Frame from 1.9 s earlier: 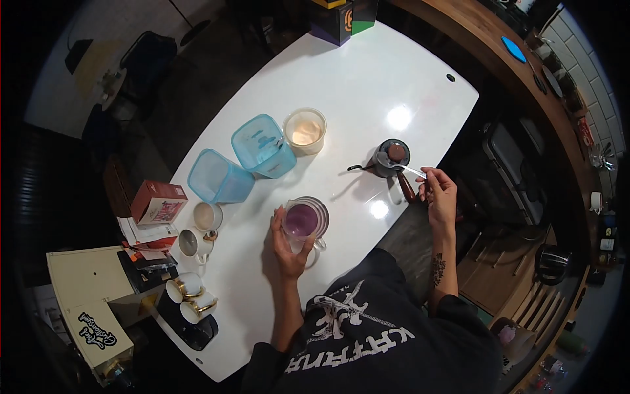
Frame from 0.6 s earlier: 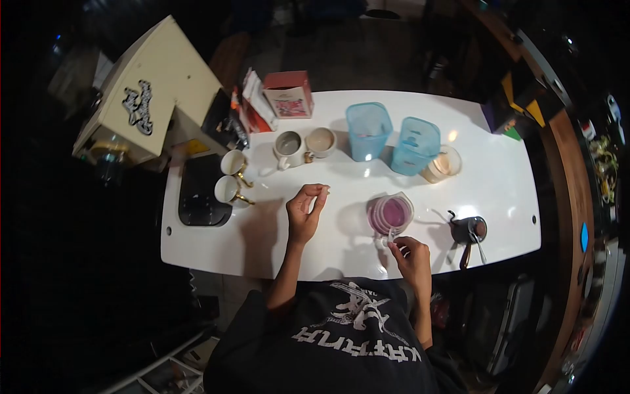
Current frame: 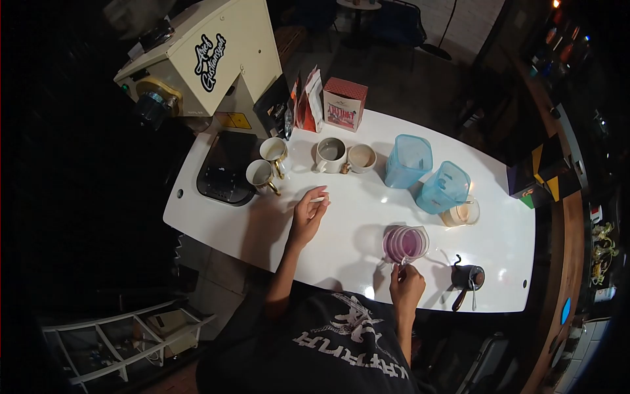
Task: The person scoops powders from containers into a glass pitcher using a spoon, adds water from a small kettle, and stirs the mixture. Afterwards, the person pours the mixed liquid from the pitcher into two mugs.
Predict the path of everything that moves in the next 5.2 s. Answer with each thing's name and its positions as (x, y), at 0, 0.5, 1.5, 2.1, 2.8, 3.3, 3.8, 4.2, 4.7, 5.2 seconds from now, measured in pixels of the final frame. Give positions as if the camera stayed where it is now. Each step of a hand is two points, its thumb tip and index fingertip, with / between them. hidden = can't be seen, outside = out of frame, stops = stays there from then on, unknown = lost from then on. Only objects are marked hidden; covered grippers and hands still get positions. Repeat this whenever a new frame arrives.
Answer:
beige mug with brown handle: (360, 159) (360, 159) (362, 159) (355, 179) (352, 232) stops
white mug with dark grey interior: (331, 154) (331, 154) (331, 154) (327, 164) (325, 210) (324, 216) stops
left hand: (326, 200)/(325, 186) (329, 177)/(319, 159) (329, 181)/(330, 171) (325, 187)/(329, 178) (318, 237)/(323, 227) (319, 246)/(323, 234) (311, 236)/(313, 221) (315, 238)/(315, 212) (331, 249)/(342, 206) (334, 247)/(346, 212)
right hand: (396, 266)/(399, 274) (395, 266)/(399, 275) (344, 171)/(346, 170) (345, 196)/(347, 198) (340, 250)/(345, 249) (339, 264)/(348, 259) (354, 276)/(362, 272) (373, 281)/(379, 276) (397, 264)/(404, 262) (399, 262)/(399, 260)

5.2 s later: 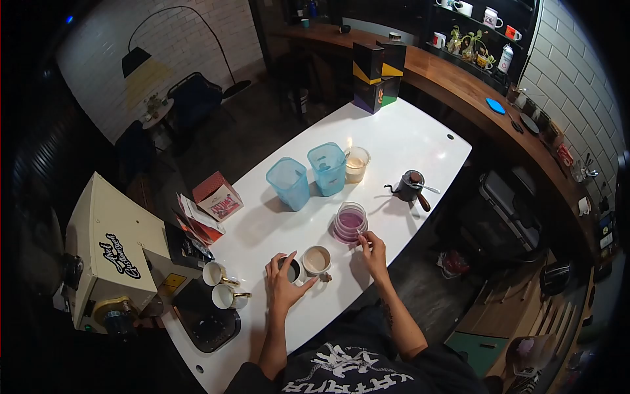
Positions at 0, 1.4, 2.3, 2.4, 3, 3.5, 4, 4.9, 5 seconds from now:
glass pitcher with handle: (350, 223) (355, 228) (366, 225) (368, 225) (364, 232) (355, 232) stops
beige mug with brown handle: (316, 261) (330, 254) (327, 246) stops
left hand: (315, 279)/(293, 254) (335, 267)/(320, 240) (341, 256)/(309, 235) stops
right hand: (360, 237)/(358, 236) (372, 224)/(372, 234) (383, 216)/(383, 229) (385, 214)/(386, 227) (373, 217)/(380, 226) (359, 217)/(369, 223) (354, 217)/(366, 220) stops

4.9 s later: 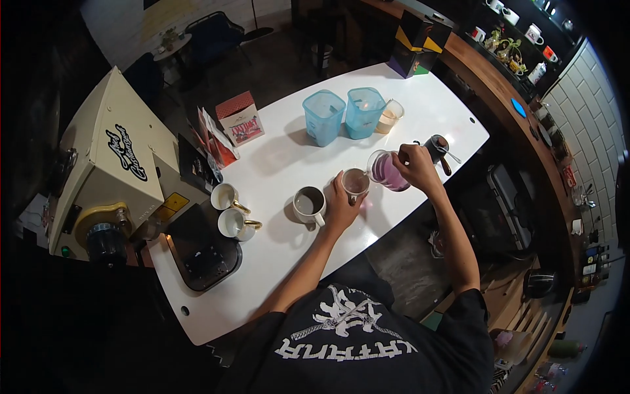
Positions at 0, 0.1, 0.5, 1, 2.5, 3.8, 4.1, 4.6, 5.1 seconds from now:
glass pitcher with handle: (389, 170) (390, 169) (394, 164) (391, 164) (400, 188) (387, 209) (373, 213) (343, 213) (343, 209)
white mug with dark grey interior: (309, 204) (309, 204) (309, 204) (309, 204) (309, 204) (315, 206) (319, 213) stops
left hand: (366, 193)/(341, 169) (366, 194)/(341, 170) (365, 193)/(341, 170) (366, 194)/(341, 170) (368, 209)/(344, 175) (328, 215)/(304, 186) (331, 227)/(310, 195) (333, 232)/(314, 199) (334, 231)/(313, 199)
right hand: (391, 156)/(401, 161) (393, 154)/(403, 160) (397, 147)/(410, 157) (395, 147)/(408, 157) (416, 177)/(416, 190) (405, 203)/(406, 213) (391, 206)/(394, 214) (352, 205)/(363, 209) (351, 201)/(361, 201)

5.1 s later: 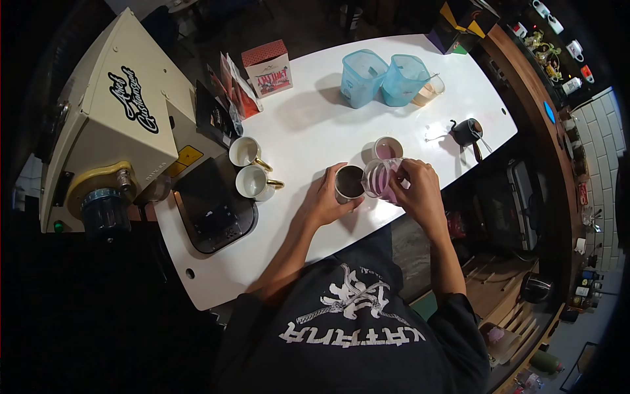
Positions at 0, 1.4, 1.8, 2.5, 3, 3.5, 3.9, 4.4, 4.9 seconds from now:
glass pitcher with handle: (382, 180) (387, 180) (387, 181) (387, 182) (432, 175) (437, 179) (428, 176) (425, 168) (428, 161)
white mug with dark grey interior: (349, 183) (349, 182) (349, 182) (349, 182) (349, 183) (342, 180) (339, 176) (342, 172) (344, 171)
left hand: (363, 201)/(344, 163) (364, 200)/(345, 163) (363, 200)/(345, 165) (363, 201)/(346, 163) (359, 200)/(346, 163) (351, 197)/(343, 160) (348, 195)/(339, 157) (352, 189)/(337, 148) (347, 179)/(329, 146)
right hand: (391, 173)/(402, 175) (393, 179)/(403, 180) (392, 178)/(401, 180) (397, 174)/(406, 178) (454, 170)/(450, 182) (456, 182)/(450, 188) (447, 180)/(441, 184) (444, 175)/(437, 179) (445, 167)/(439, 169)

